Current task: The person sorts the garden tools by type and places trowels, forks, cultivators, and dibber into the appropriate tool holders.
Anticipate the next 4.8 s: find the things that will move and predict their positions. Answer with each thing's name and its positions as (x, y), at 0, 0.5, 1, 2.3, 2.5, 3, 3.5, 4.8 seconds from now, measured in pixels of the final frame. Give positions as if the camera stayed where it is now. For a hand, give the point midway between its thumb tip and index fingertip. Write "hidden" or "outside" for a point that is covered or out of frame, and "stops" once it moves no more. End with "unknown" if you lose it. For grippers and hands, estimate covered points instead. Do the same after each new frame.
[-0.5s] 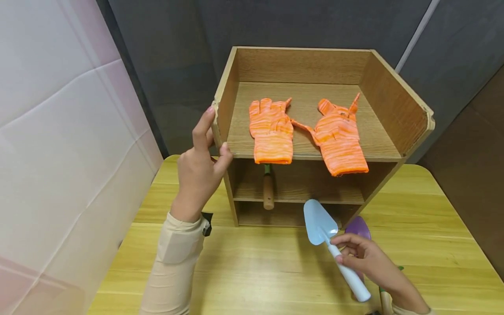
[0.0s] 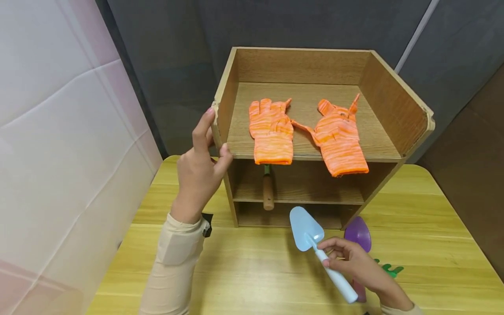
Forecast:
light blue trowel: (318, 251) (305, 249) (296, 243) (277, 225) (276, 225) (273, 225) (268, 225) (261, 222)
right hand: (309, 253) (295, 253) (285, 244) (264, 222) (262, 220) (259, 215) (256, 211) (251, 211)

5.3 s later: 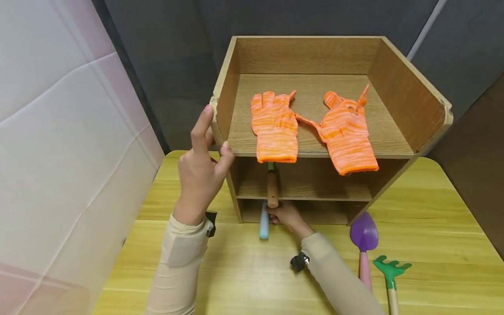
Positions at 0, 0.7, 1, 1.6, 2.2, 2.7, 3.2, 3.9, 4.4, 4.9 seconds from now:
green hand rake with pale wooden handle: (391, 286) (391, 286) (391, 286) (391, 286) (391, 286) (391, 286) (391, 286) (391, 286) (391, 286) (403, 294)
right hand: (256, 209) (264, 207) (270, 208) (292, 215) (317, 220) (348, 230) (375, 245) (377, 273) (380, 281) (376, 282)

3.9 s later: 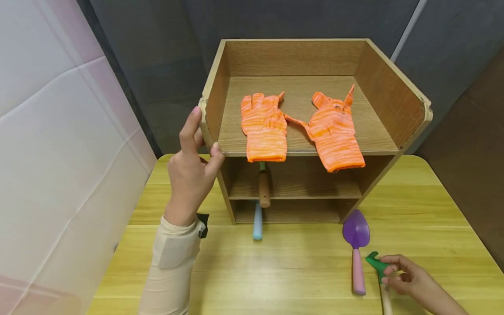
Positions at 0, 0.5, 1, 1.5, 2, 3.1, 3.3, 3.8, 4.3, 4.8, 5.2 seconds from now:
green hand rake with pale wooden handle: (383, 283) (383, 283) (384, 284) (384, 284) (384, 285) (388, 273) (384, 269) (376, 256) (367, 240) (357, 223) (347, 208)
right hand: (369, 269) (372, 277) (368, 279) (364, 278) (367, 282) (369, 267) (365, 261) (355, 246) (347, 230) (338, 214) (328, 201)

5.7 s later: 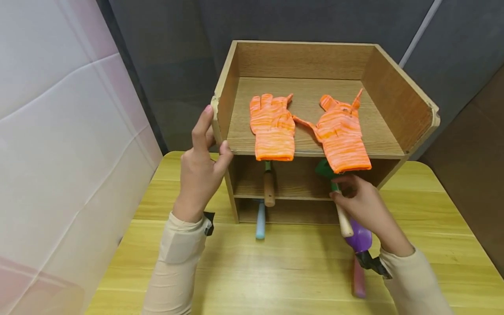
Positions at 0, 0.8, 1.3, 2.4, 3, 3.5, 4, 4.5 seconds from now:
green hand rake with pale wooden handle: (337, 194) (327, 187) (325, 185) stops
right hand: (319, 187) (311, 175) (308, 172) (307, 166) (311, 178) (324, 197) unknown

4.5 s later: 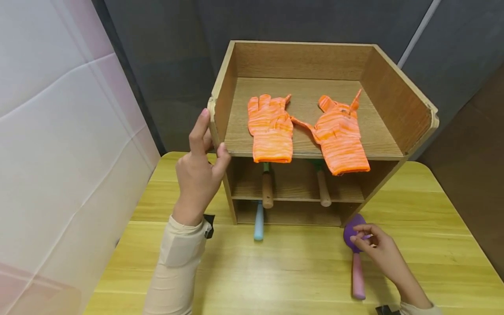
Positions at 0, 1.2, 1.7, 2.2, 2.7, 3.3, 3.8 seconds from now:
purple trowel with pink handle: (357, 255) (357, 253) (357, 254) (358, 254) (358, 256) (359, 265) (355, 271)
right hand: (341, 233) (338, 255) (339, 255) (339, 255) (341, 257) (342, 266) (339, 271)

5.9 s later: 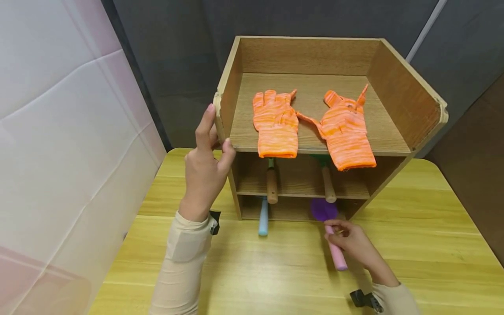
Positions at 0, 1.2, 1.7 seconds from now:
purple trowel with pink handle: (329, 229) (318, 219) (316, 216)
right hand: (314, 228) (302, 209) (300, 205)

